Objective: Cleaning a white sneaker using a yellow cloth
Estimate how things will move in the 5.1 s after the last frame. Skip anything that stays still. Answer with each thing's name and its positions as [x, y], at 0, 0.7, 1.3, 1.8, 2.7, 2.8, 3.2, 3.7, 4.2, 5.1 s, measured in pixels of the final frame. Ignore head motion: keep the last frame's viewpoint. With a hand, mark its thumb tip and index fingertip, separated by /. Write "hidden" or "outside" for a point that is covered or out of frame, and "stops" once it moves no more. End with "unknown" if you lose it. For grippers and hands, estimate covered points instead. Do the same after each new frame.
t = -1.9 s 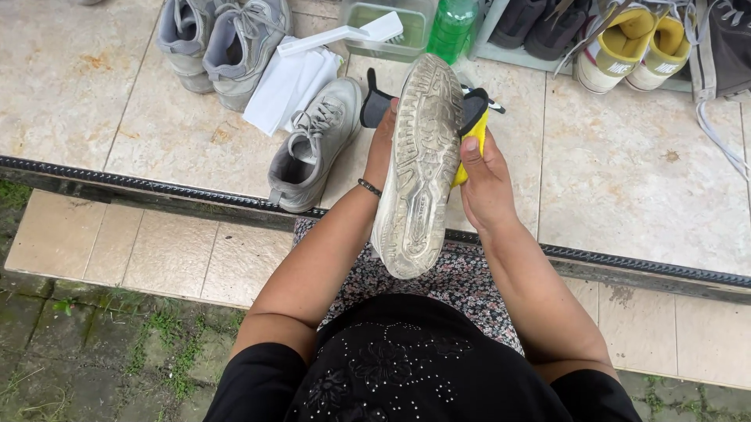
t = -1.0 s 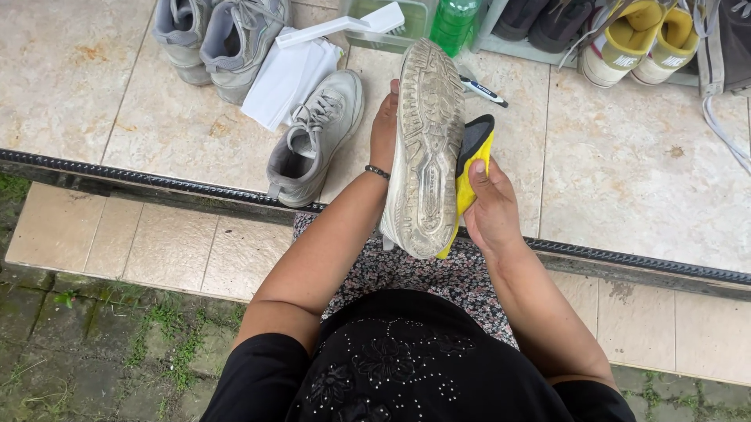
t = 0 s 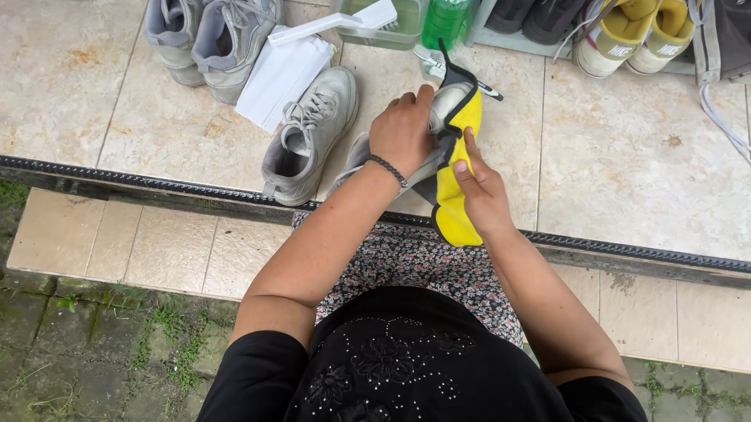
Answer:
white sneaker: [405, 147] [422, 163] [433, 150] [429, 150] [407, 151] [405, 149] [410, 152] [406, 152] [415, 157] [416, 156]
yellow and grey cloth: [456, 158] [572, 182] [452, 179] [452, 181] [452, 199] [450, 198] [446, 199] [449, 202] stops
left hand: [424, 131]/[424, 99] [393, 143]/[397, 132] [425, 154]/[430, 141] [428, 155]/[429, 144] [392, 158]/[393, 145] [385, 157]/[382, 143] [406, 156]/[410, 149] [408, 139]/[404, 134] [416, 140]/[407, 143] [304, 139]/[312, 107]
right hand: [458, 165]/[456, 142] [682, 145]/[649, 132] [432, 155]/[450, 130] [434, 172]/[455, 141] [431, 156]/[446, 147] [425, 159]/[443, 149] [420, 153]/[435, 148] [430, 162]/[442, 156] [427, 152]/[438, 147] [427, 151]/[430, 140]

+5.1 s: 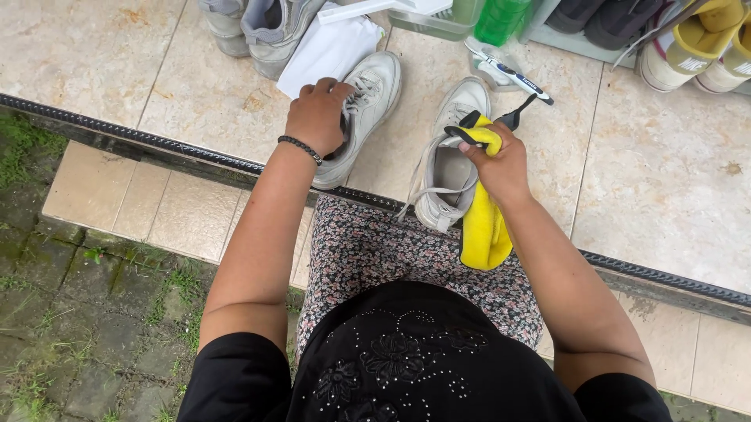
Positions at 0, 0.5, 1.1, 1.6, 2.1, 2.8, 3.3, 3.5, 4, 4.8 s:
white sneaker: [451, 152] [450, 150] [453, 149] [464, 146] [496, 121] [487, 116] [462, 128] [455, 133] [453, 135] [459, 134]
white sneaker: [357, 114] [400, 94] [378, 84] [369, 104] [418, 98] [412, 91] [373, 98] [379, 103] stops
yellow and grey cloth: [483, 199] [486, 195] [485, 194] [493, 197] [506, 197] [498, 194] [485, 190] [481, 191] [487, 168] [488, 189]
left hand: [336, 123]/[348, 91] [346, 102]/[367, 76] [360, 103]/[377, 87] [335, 112]/[334, 100] [370, 144]/[374, 136] [374, 156]/[374, 147] [338, 122]/[337, 113] [378, 113]/[371, 101] [446, 134]/[445, 128] [451, 142]/[450, 132]
right hand: [463, 148]/[468, 137] [477, 154]/[488, 135] [465, 152]/[482, 141] [493, 167]/[507, 146] [514, 160]/[525, 147] [498, 155]/[509, 147] [481, 142]/[492, 134] [470, 144]/[487, 137] [475, 137]/[471, 127] [520, 147]/[515, 143]

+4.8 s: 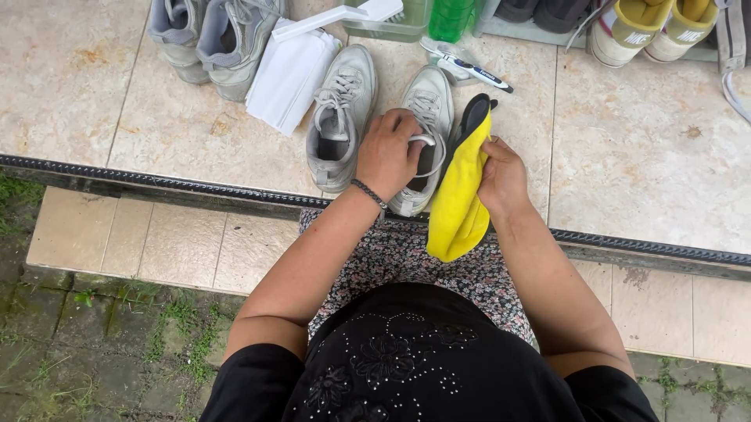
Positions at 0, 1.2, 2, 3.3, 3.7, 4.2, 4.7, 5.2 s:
yellow and grey cloth: [461, 185] [457, 191] [455, 194] [474, 207] [468, 201] [474, 210] [483, 206] [551, 165]
left hand: [418, 145]/[415, 135] [440, 137]/[440, 130] [434, 132]/[442, 125] [449, 144]/[460, 123] [477, 137]/[472, 137] [437, 85]/[437, 90] [419, 103]/[423, 104] [387, 139]/[389, 107]
right hand: [485, 140]/[480, 137] [450, 135]/[445, 140] [455, 140]/[452, 144] [518, 176]/[511, 168] [502, 167]/[501, 174] [514, 190]/[509, 189] [532, 184]/[535, 195] [612, 162]/[621, 157]

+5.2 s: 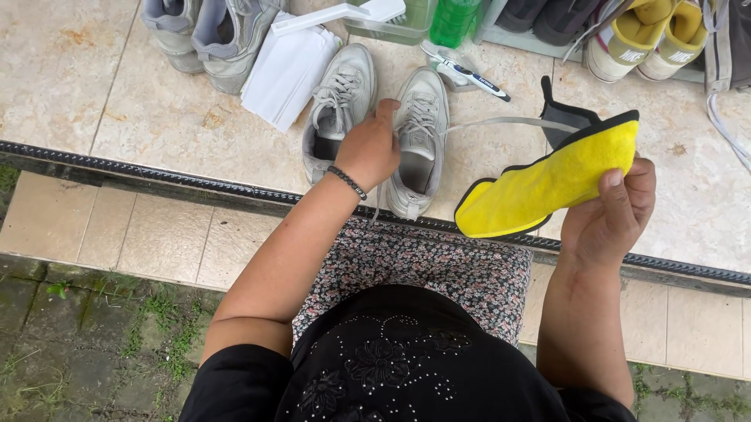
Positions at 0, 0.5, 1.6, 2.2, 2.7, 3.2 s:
yellow and grey cloth: [552, 173] [554, 156] [438, 167] [436, 166] [435, 167] [453, 158]
left hand: [387, 138]/[392, 105] [398, 121]/[415, 88] [409, 129]/[408, 122] [410, 126]/[412, 125] [412, 122]/[411, 123] [413, 120]/[410, 123]
right hand: [613, 174]/[621, 170] [631, 170]/[646, 162] [426, 121]/[428, 109] [434, 121]/[433, 111] [427, 122]/[426, 116] [463, 123]/[464, 118]

